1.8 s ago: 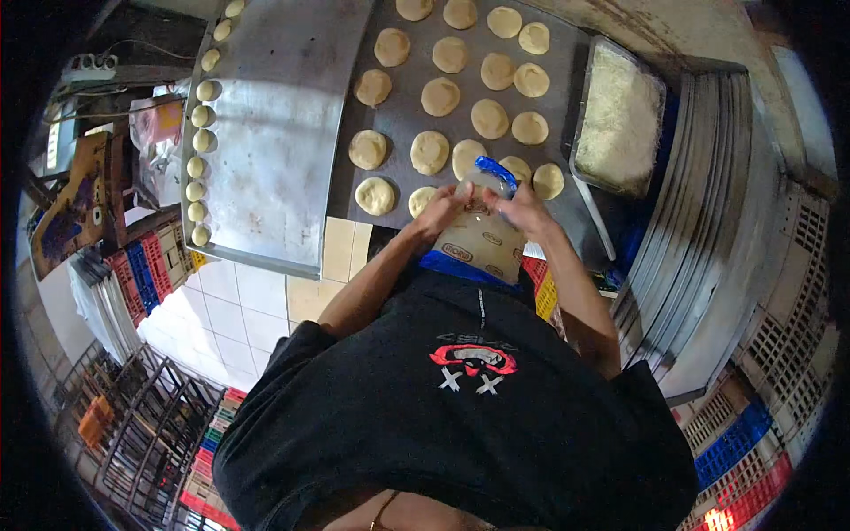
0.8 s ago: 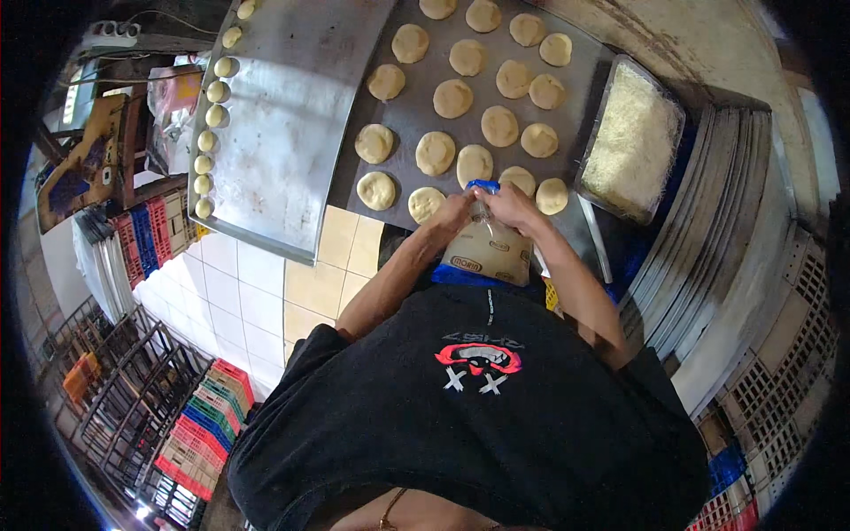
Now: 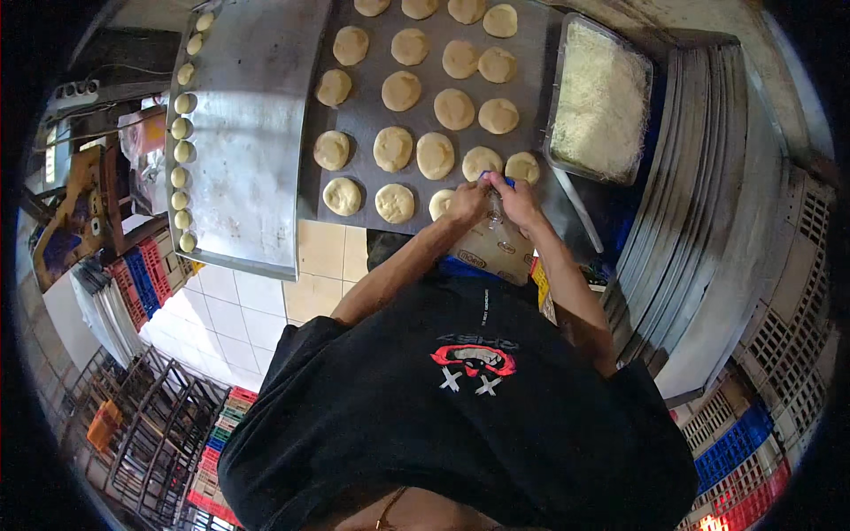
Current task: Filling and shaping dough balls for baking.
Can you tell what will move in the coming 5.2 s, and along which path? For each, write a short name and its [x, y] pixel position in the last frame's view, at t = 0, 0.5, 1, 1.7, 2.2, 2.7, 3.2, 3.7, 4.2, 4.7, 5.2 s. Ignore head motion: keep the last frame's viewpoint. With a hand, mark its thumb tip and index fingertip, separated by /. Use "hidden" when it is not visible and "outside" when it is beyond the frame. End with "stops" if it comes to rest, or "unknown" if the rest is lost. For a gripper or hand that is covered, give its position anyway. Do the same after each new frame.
clear plastic filling pouch with blue edges: [493, 236] [494, 240] [514, 239] [519, 241] [516, 238] [513, 237] [513, 237] [529, 240] [434, 262] [415, 271] [384, 258]
left hand: [495, 181]/[487, 189] [478, 203]/[483, 192] [518, 212]/[505, 209] [531, 190]/[535, 209] [517, 180]/[519, 198] [513, 182]/[512, 200] [519, 191]/[520, 204] [526, 250]/[524, 223] [431, 268]/[442, 239] [411, 272]/[421, 253] [375, 225]/[384, 230]
right hand: [490, 173]/[494, 190] [489, 183]/[497, 197] [518, 216]/[533, 213] [531, 199]/[535, 203] [521, 173]/[520, 190] [523, 178]/[520, 183] [525, 189]/[527, 197] [546, 193]/[550, 210] [448, 292]/[442, 221] [424, 268]/[438, 243] [374, 239]/[394, 224]

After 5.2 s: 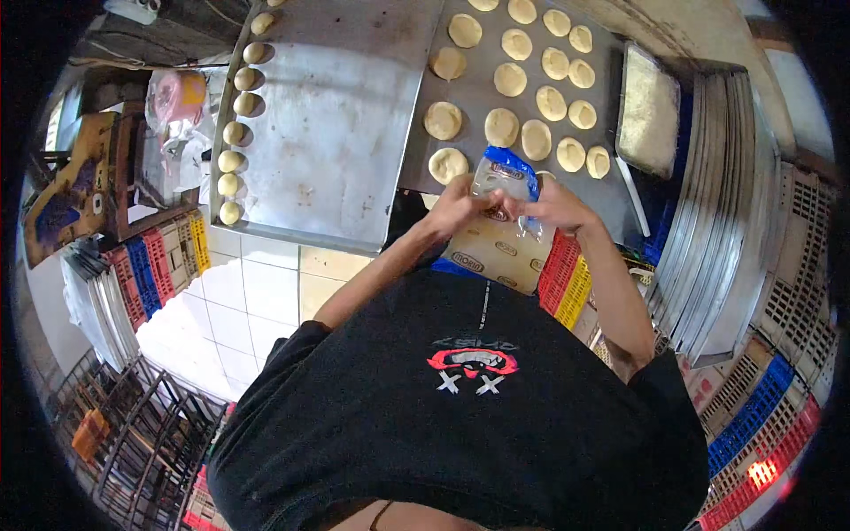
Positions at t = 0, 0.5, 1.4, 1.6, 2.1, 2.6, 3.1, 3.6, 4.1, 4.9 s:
clear plastic filling pouch with blue edges: [502, 226] [470, 245] [467, 242] [466, 246] [497, 255] [492, 250] [482, 254] [515, 260] [550, 248] [548, 250]
left hand: [499, 191]/[501, 198] [466, 202]/[475, 209] [453, 179]/[466, 198] [455, 183]/[466, 201] [501, 188]/[515, 209] [490, 187]/[497, 203] [481, 199]/[484, 208] [535, 237]/[525, 241] [561, 207]/[557, 218] [541, 195]/[553, 213]
right hand: [499, 204]/[506, 195] [464, 198]/[478, 196] [455, 179]/[474, 202] [455, 185]/[477, 206] [502, 193]/[497, 212] [495, 187]/[500, 213] [490, 193]/[489, 210] [529, 241]/[538, 240] [569, 214]/[561, 222] [550, 195]/[538, 212]

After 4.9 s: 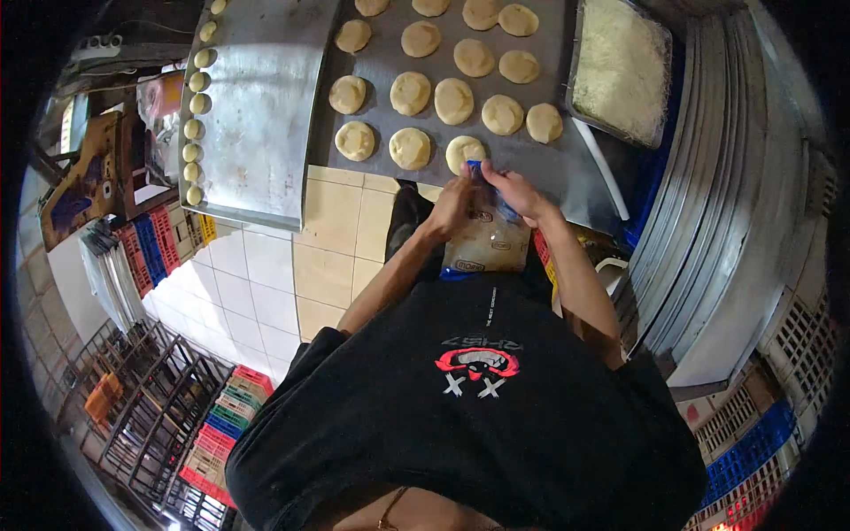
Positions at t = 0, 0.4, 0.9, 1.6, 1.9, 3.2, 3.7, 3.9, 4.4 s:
clear plastic filling pouch with blue edges: [485, 228] [483, 232] [479, 230] [494, 243] [518, 315] [572, 353] stops
round pale dough piece: [465, 153] [465, 153] [465, 153] [465, 153] [465, 153] [583, 309] [540, 216] [548, 218] [482, 171]
left hand: [469, 163]/[489, 185] [469, 164]/[488, 183] [463, 164]/[478, 182] [442, 159]/[449, 135] [454, 148]/[463, 137] [576, 291]/[601, 283] [529, 223]/[537, 186] [513, 243]/[523, 174] [440, 151]/[478, 135]
right hand: [483, 164]/[480, 185] [471, 167]/[484, 190] [470, 164]/[476, 178] [544, 230]/[534, 254] [570, 342]/[540, 338] [570, 325]/[575, 313] [542, 235]/[549, 222] [530, 234]/[564, 219] [483, 218]/[525, 188]

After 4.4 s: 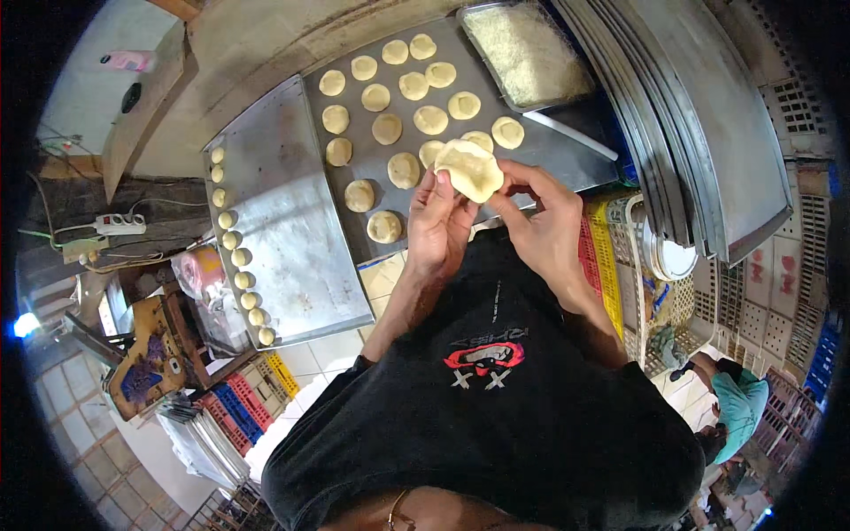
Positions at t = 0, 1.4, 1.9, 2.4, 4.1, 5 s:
round pale dough piece: [469, 170] [489, 202] [486, 206] [470, 192] [336, 320] [439, 253]
left hand: [436, 174]/[454, 153] [488, 216]/[485, 180] [477, 219]/[481, 200] [476, 188]/[466, 147] [313, 307]/[340, 290] [424, 214]/[449, 224]
right hand: [491, 200]/[501, 162] [512, 205]/[515, 183] [502, 215]/[498, 195] [493, 193]/[481, 179] [338, 314]/[322, 315] [454, 266]/[444, 260]

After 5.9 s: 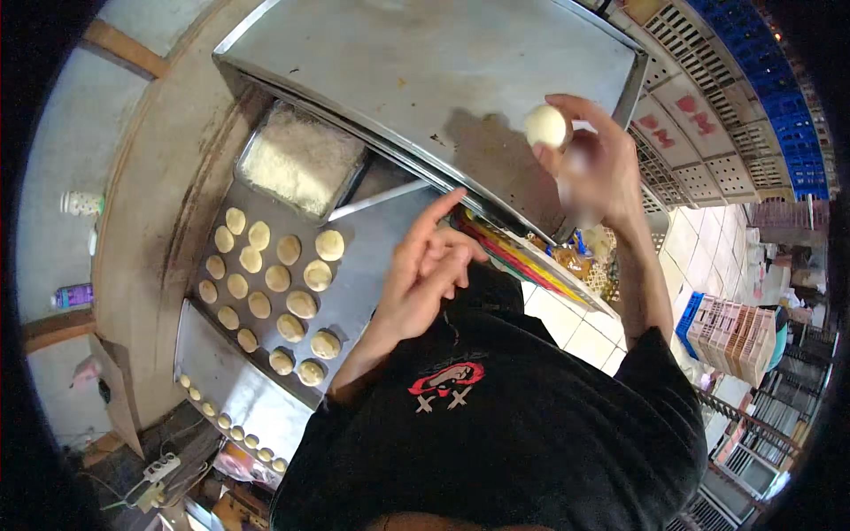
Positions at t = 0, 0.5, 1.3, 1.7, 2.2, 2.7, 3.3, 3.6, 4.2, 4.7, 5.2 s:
round pale dough piece: [546, 127] [525, 124] stops
round pale dough piece: [325, 345] [325, 345] [312, 320] [283, 291] [272, 338] [300, 371] [302, 344] [302, 347] [290, 359] [305, 364] [311, 364]
left hand: [460, 246]/[453, 194] [341, 358]/[326, 360] [284, 361]/[273, 352] [292, 357]/[260, 340] [234, 383]/[229, 354] [290, 411]/[232, 377] [272, 379]/[252, 361] [287, 378]/[260, 359] [279, 377]/[245, 363] [257, 356]/[294, 354] [265, 348]/[310, 351]
right hand: [542, 150]/[550, 107] [531, 122]/[532, 89] [310, 328]/[308, 322] [269, 334]/[266, 313] [270, 376]/[245, 345] [268, 402]/[248, 371] [293, 370]/[273, 347] [291, 370]/[282, 355] [286, 375]/[268, 376] [298, 396]/[287, 387] [307, 384]/[287, 381]

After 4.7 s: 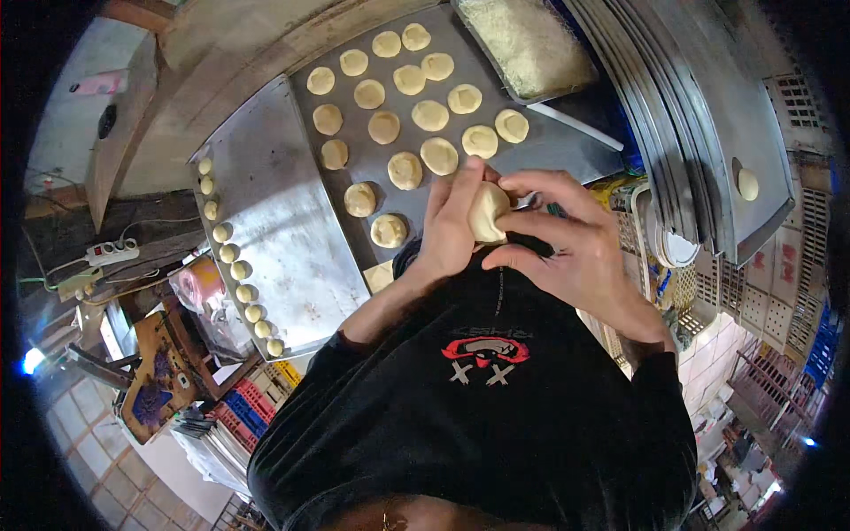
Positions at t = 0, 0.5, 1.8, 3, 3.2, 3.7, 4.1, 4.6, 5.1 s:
round pale dough piece: [487, 212] [507, 217] [703, 219] [773, 181] stops
round pale dough piece: [388, 231] [388, 231] [388, 231] [388, 231] [388, 231] [411, 181] [484, 121] [467, 127] [536, 204]
left hand: [473, 159]/[505, 192] [489, 159]/[529, 202] [714, 165]/[720, 222] [398, 237]/[379, 236] [396, 255]/[374, 252] [396, 203]/[388, 191] [465, 164]/[453, 117] [429, 136]/[443, 105] [537, 243]/[540, 170]
right hand: [500, 242]/[510, 222] [535, 235]/[534, 215] [721, 232]/[723, 223] [784, 188]/[787, 179] [787, 180]/[790, 169] [535, 158]/[530, 146] [491, 152]/[504, 124] [496, 172]/[512, 127] [558, 231]/[552, 184]

